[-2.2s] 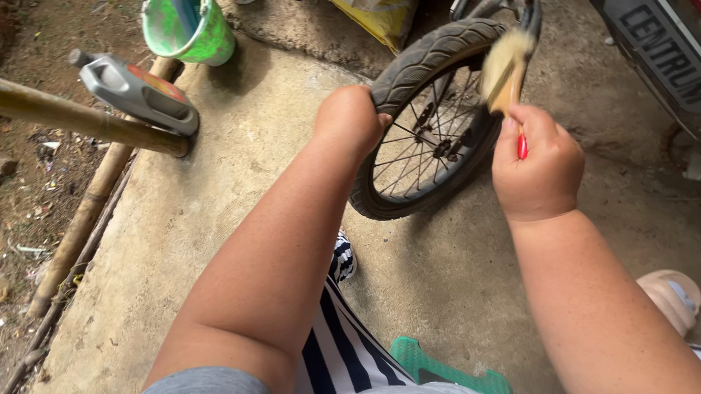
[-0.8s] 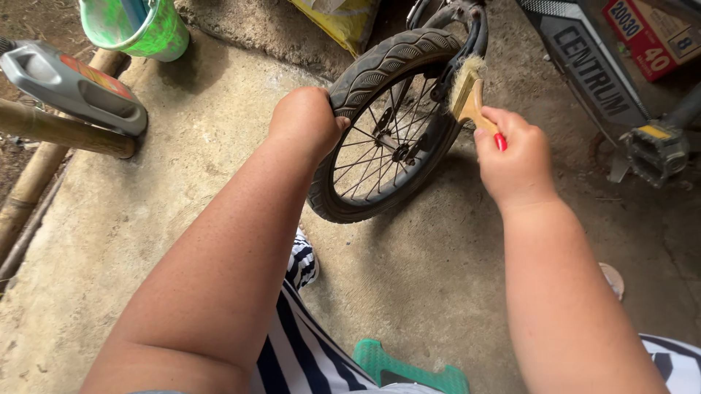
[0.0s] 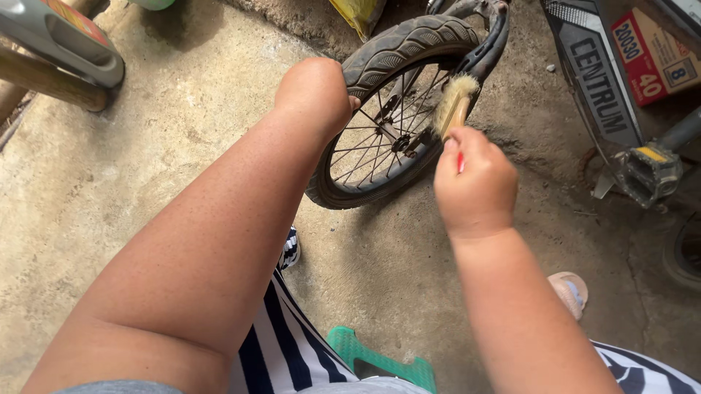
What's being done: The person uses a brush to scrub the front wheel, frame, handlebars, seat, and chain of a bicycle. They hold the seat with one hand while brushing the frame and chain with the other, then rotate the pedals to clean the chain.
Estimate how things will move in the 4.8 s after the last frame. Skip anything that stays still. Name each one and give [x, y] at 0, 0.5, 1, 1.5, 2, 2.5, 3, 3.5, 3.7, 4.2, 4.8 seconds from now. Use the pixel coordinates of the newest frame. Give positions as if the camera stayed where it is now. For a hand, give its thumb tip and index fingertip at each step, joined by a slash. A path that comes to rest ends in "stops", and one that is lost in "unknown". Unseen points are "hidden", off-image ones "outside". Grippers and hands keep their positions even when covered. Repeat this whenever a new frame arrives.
wooden paintbrush with red handle tip: [456, 115] [438, 104] [422, 110] [422, 99] [434, 90] [410, 85] [500, 69] [349, 171] [430, 129] [354, 209] [363, 224]
small gray Centrum bicycle with red grips: [599, 85] [589, 83] [591, 80] [595, 78] [595, 78] [595, 83] [596, 82] [592, 97] [603, 90] [487, 78] [463, 102]
left hand: [358, 105]/[331, 94] [356, 104]/[332, 97] [355, 103]/[331, 97] [356, 101]/[333, 91] [358, 103]/[336, 94] [354, 104]/[333, 92] [355, 103]/[334, 94] [349, 69]/[331, 86] [349, 60]/[332, 87] [370, 89]/[340, 74] [360, 57]/[338, 86]
right hand: [453, 142]/[453, 132] [435, 131]/[437, 116] [420, 135]/[426, 120] [429, 128]/[430, 112] [422, 130]/[425, 112] [393, 141]/[399, 119] [519, 107]/[513, 101] [349, 232]/[346, 218] [438, 184]/[430, 180] [368, 271]/[365, 261] [374, 277]/[369, 269]

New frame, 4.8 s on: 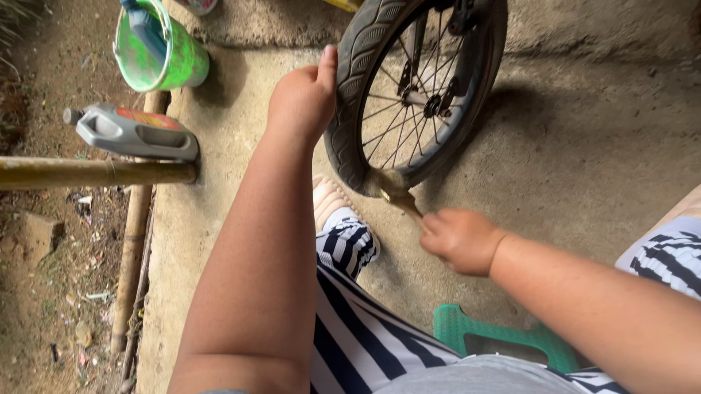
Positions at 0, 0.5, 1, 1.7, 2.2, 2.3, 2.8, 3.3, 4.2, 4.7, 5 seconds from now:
wooden paintbrush with red handle tip: [403, 201] [370, 215] [364, 216] outside [330, 132] [391, 16] [445, 23] outside [523, 61] [423, 181] [469, 171]
small gray Centrum bicycle with red grips: [460, 33] [453, 38] outside outside outside outside outside outside outside outside outside
left hand: [329, 49]/[330, 83] [311, 43]/[329, 64] [298, 37]/[325, 59] [303, 37]/[323, 64] [269, 37]/[299, 50] [277, 41]/[303, 56] [367, 91]/[348, 69] [368, 104]/[339, 66] [381, 102]/[348, 54] [387, 97]/[354, 52] [373, 95]/[350, 56]
right hand: [431, 249]/[422, 243] [411, 263]/[404, 259] [396, 249]/[387, 243] outside [379, 153]/[359, 139] [451, 16]/[436, 1] [474, 73]/[464, 45] outside [526, 74]/[531, 63] [447, 203]/[438, 189] [479, 179]/[475, 170]

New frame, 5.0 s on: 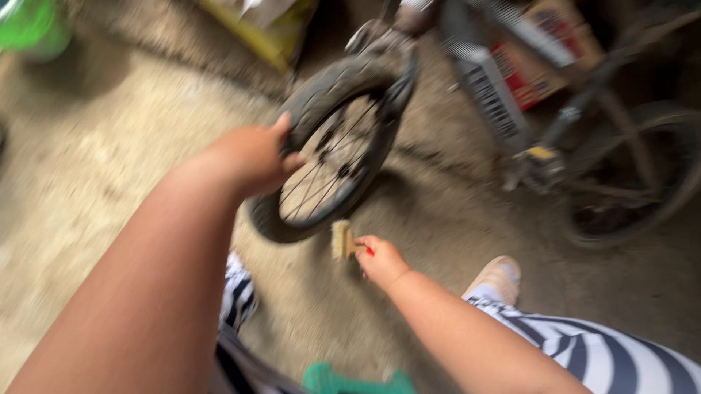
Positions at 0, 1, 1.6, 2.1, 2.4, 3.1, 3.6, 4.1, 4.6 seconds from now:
wooden paintbrush with red handle tip: [349, 243] [541, 47] [527, 68] [531, 67] [537, 70] [551, 114] [547, 148] [548, 187] outside
small gray Centrum bicycle with red grips: [493, 104] [482, 99] [481, 97] [482, 102] [482, 101] [476, 124] [458, 144] [468, 173] [566, 198]
left hand: [301, 158]/[282, 116] [304, 141]/[257, 111] [299, 140]/[265, 121] [298, 145]/[266, 135] [294, 152]/[263, 132] [252, 175]/[207, 143] [248, 136]/[214, 86] [483, 52]/[406, 7] [383, 13]/[393, 14]
right hand: [357, 252]/[354, 243] [502, 50]/[523, 7] [481, 59]/[500, 36] [483, 60]/[506, 33] [487, 59]/[511, 32] [491, 81]/[519, 51] [506, 105]/[508, 83] [501, 128]/[502, 112] outside

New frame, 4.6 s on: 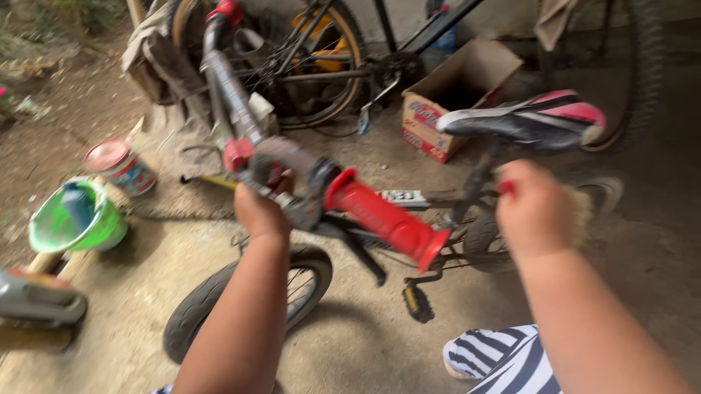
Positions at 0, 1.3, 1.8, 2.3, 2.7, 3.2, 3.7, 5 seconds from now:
wooden paintbrush with red handle tip: [561, 208] [614, 192] [594, 212] [567, 226] [560, 215] [558, 223] [579, 252] [558, 235]
small gray Centrum bicycle with red grips: [400, 224] [404, 192] [409, 166] [399, 163] [399, 156] [386, 175] [402, 181] [390, 199]
left hand: [252, 169]/[264, 165] [291, 113]/[261, 103] [336, 62]/[312, 42] [334, 83]/[308, 60] [261, 146]/[294, 136] [304, 138]/[295, 137] [251, 224]/[267, 182] [293, 141]/[276, 165]
right hand: [509, 188]/[505, 176] [654, 148]/[633, 141] [648, 172]/[632, 158] [621, 181]/[630, 173] [617, 164]/[630, 165] [601, 164]/[603, 168] [614, 175]/[617, 184] [605, 170]/[598, 159]

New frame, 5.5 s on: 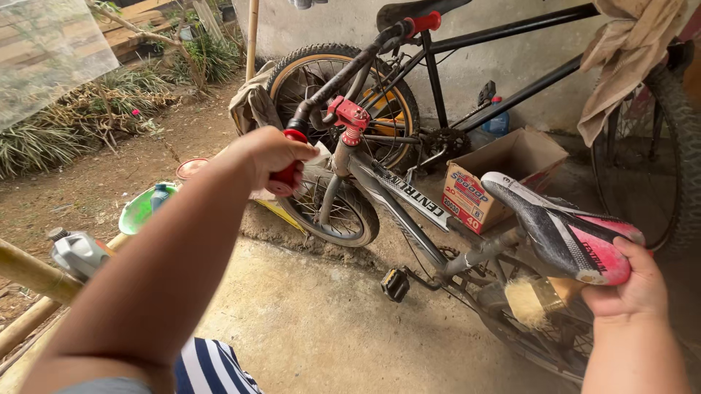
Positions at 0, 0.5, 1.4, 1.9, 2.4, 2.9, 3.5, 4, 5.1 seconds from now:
wooden paintbrush with red handle tip: [561, 290] [557, 295] [563, 291] [565, 303] [514, 301] [455, 348] [427, 380] [450, 364] [494, 37]
small gray Centrum bicycle with red grips: [414, 217] [417, 221] [422, 211] [426, 206] [393, 193] [372, 206] [357, 207] [360, 213] [349, 197]
left hand: [317, 153]/[302, 156] [303, 160]/[283, 134] [350, 91]/[332, 99] [366, 83]/[348, 93] [300, 99]/[275, 107] [290, 95]/[278, 88] [283, 92]/[274, 80] [331, 144]/[348, 152] [400, 232]/[398, 228]
right hand: [617, 243]/[616, 228] [618, 230]/[606, 225] [634, 254]/[635, 236] [650, 265]/[652, 248] [565, 262]/[580, 240] [498, 300]/[502, 273] [446, 331]/[461, 309] [452, 325]/[460, 304] [419, 61]/[429, 44]

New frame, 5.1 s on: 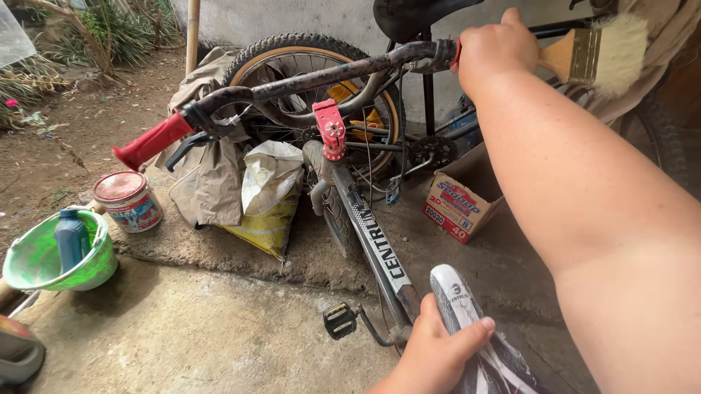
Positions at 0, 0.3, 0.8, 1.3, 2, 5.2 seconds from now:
wooden paintbrush with red handle tip: [567, 56] [564, 56] [655, 40] outside hidden hidden
small gray Centrum bicycle with red grips: [381, 254] [377, 253] [394, 254] [407, 267] [455, 322] outside
left hand: [487, 323]/[462, 303] [481, 329]/[460, 306] [514, 359]/[478, 330] outside/[492, 350] outside outside
right hand: [460, 74]/[475, 54] [462, 70]/[474, 60] [504, 58]/[527, 39] [541, 53]/[574, 25] outside unknown

